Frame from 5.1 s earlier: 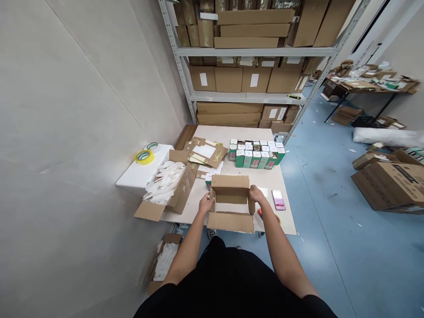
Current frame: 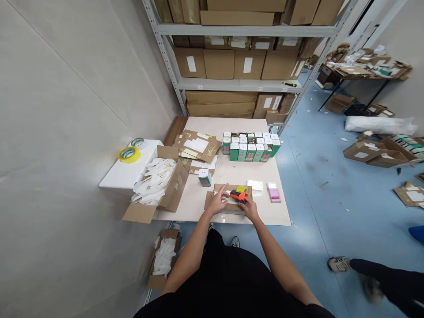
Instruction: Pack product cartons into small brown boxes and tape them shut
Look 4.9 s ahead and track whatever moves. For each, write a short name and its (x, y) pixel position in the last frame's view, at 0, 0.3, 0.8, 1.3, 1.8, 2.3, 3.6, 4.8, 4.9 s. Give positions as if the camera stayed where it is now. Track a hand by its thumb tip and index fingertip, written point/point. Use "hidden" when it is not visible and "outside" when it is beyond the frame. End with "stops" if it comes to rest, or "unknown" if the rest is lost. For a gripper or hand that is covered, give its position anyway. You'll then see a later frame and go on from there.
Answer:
orange and blue tape dispenser: (239, 195) (240, 196) (236, 197) (231, 194) (228, 194) (228, 194) (256, 196) (263, 201) (264, 200)
left hand: (226, 202)/(228, 184) (228, 199)/(232, 191) (219, 183)/(220, 184) (205, 192)/(206, 192) (210, 196)/(211, 196) (218, 203)/(213, 188) (217, 211)/(218, 186) stops
right hand: (239, 202)/(239, 199) (239, 203)/(239, 199) (239, 200)/(239, 194) (231, 193)/(237, 194) (227, 193)/(234, 193) (228, 193)/(234, 193) (256, 195)/(264, 196) (264, 203)/(268, 205) (265, 205)/(267, 206)

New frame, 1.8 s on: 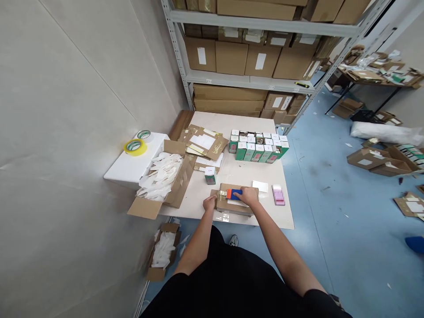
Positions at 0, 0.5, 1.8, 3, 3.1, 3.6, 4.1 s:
orange and blue tape dispenser: (235, 194) (235, 194) (264, 198) (268, 203) (269, 203) (272, 211) (272, 211)
left hand: (215, 195)/(216, 194) (223, 203)/(219, 186) (222, 211)/(224, 185) (222, 210)/(225, 185) (222, 210)/(226, 185) (221, 210)/(226, 185) (226, 192)/(220, 186)
right hand: (234, 193)/(240, 194) (235, 193)/(240, 193) (263, 197)/(271, 199) (270, 205)/(273, 208) (270, 207)/(272, 208) (265, 198)/(262, 199) (255, 198)/(255, 202)

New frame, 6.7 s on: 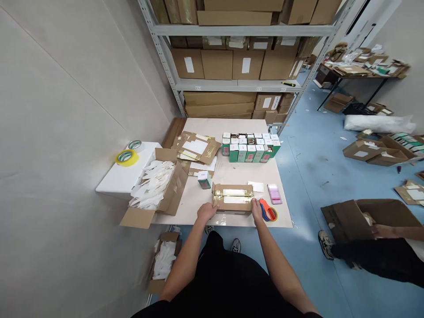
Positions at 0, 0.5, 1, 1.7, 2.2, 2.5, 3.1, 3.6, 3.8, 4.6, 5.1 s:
small brown cardboard box: (233, 198) (233, 199) (234, 198) (234, 197) (234, 203) (235, 198) (232, 196) (224, 197) (219, 199) (183, 211) (183, 213)
left hand: (218, 205)/(214, 213) (220, 204)/(218, 192) (221, 206)/(217, 194) (224, 194)/(219, 183) (225, 193)/(221, 184) (223, 192)/(221, 185) (217, 211)/(218, 208) (212, 213)/(212, 211) (211, 216)/(212, 214) (181, 229)/(182, 227) (181, 228)/(183, 226)
right hand: (253, 199)/(253, 198) (251, 202)/(255, 197) (249, 203)/(252, 196) (250, 204)/(252, 198) (247, 222)/(248, 217) (248, 213)/(247, 212) (245, 211)/(245, 212) (236, 211)/(239, 211) (232, 206)/(234, 202) (164, 197)/(161, 190) (167, 184)/(167, 183)

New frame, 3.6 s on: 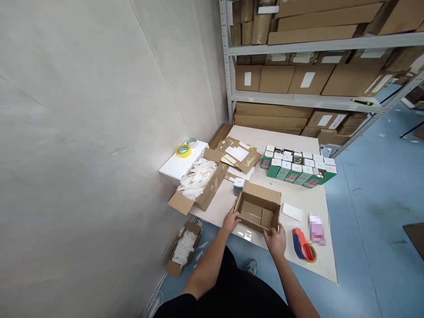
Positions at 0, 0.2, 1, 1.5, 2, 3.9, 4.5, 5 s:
small brown cardboard box: (258, 209) (254, 210) (218, 209) (216, 211) (224, 211) (257, 209) stops
green and white product carton: (238, 186) (238, 186) (238, 186) (238, 186) hidden (232, 185) (232, 177) (259, 194)
bunch of white paper strips: hidden hidden hidden (209, 177) (223, 176) (263, 211) stops
left hand: (240, 221)/(240, 218) (238, 223)/(240, 222) (209, 224)/(211, 223) (209, 224)/(211, 222) (218, 220)/(219, 220) (230, 184)/(228, 179) (223, 175)/(221, 169) (242, 187)/(244, 183)
right hand: (266, 229)/(268, 230) (264, 222)/(266, 218) (203, 190)/(202, 183) (209, 180)/(208, 179) (235, 191)/(233, 188) unknown

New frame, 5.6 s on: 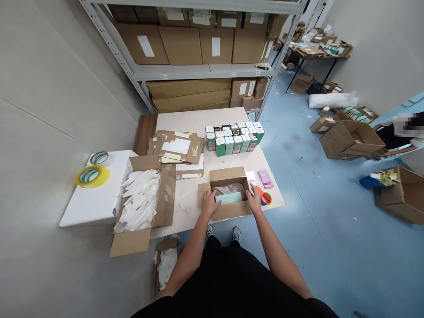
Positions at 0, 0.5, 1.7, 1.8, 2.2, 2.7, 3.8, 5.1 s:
small brown cardboard box: (229, 194) (232, 189) (195, 221) (194, 222) (193, 223) (203, 209) (233, 187) (235, 187)
small bunch of white paper strips: hidden hidden hidden hidden (153, 199) (197, 189) (230, 184) (230, 184)
left hand: (221, 201)/(217, 190) (223, 207)/(222, 206) (196, 244)/(196, 245) (196, 245)/(195, 246) (195, 245)/(195, 244) (203, 230)/(203, 230) unknown
right hand: (247, 190)/(250, 183) (248, 197)/(246, 189) (152, 218)/(147, 211) (153, 217)/(148, 210) (147, 214)/(148, 213) (203, 197)/(199, 195) (249, 195)/(248, 184) (253, 200)/(251, 185)

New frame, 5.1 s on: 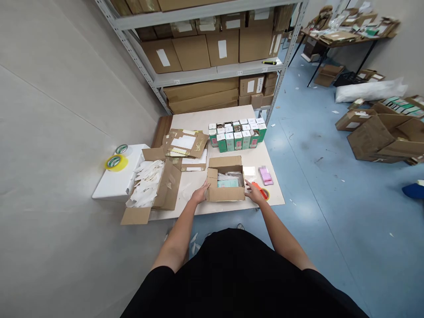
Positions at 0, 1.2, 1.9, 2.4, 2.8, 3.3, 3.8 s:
small brown cardboard box: (227, 180) (225, 175) (224, 177) (224, 177) (224, 181) (215, 181) (216, 181)
orange and blue tape dispenser: (261, 191) (261, 191) (261, 191) (255, 189) (255, 192) (258, 187) (221, 180)
left hand: (207, 198)/(210, 184) (212, 164)/(212, 164) (211, 175)/(208, 167) (212, 172)/(205, 167) (212, 177)/(205, 171) (202, 177)/(195, 171) (202, 177)/(198, 172)
right hand: (245, 194)/(245, 180) (243, 183)/(248, 184) (242, 181)/(248, 178) (261, 183)/(265, 179) (252, 196)/(254, 191) (255, 192)/(258, 188) (219, 183)/(221, 178)

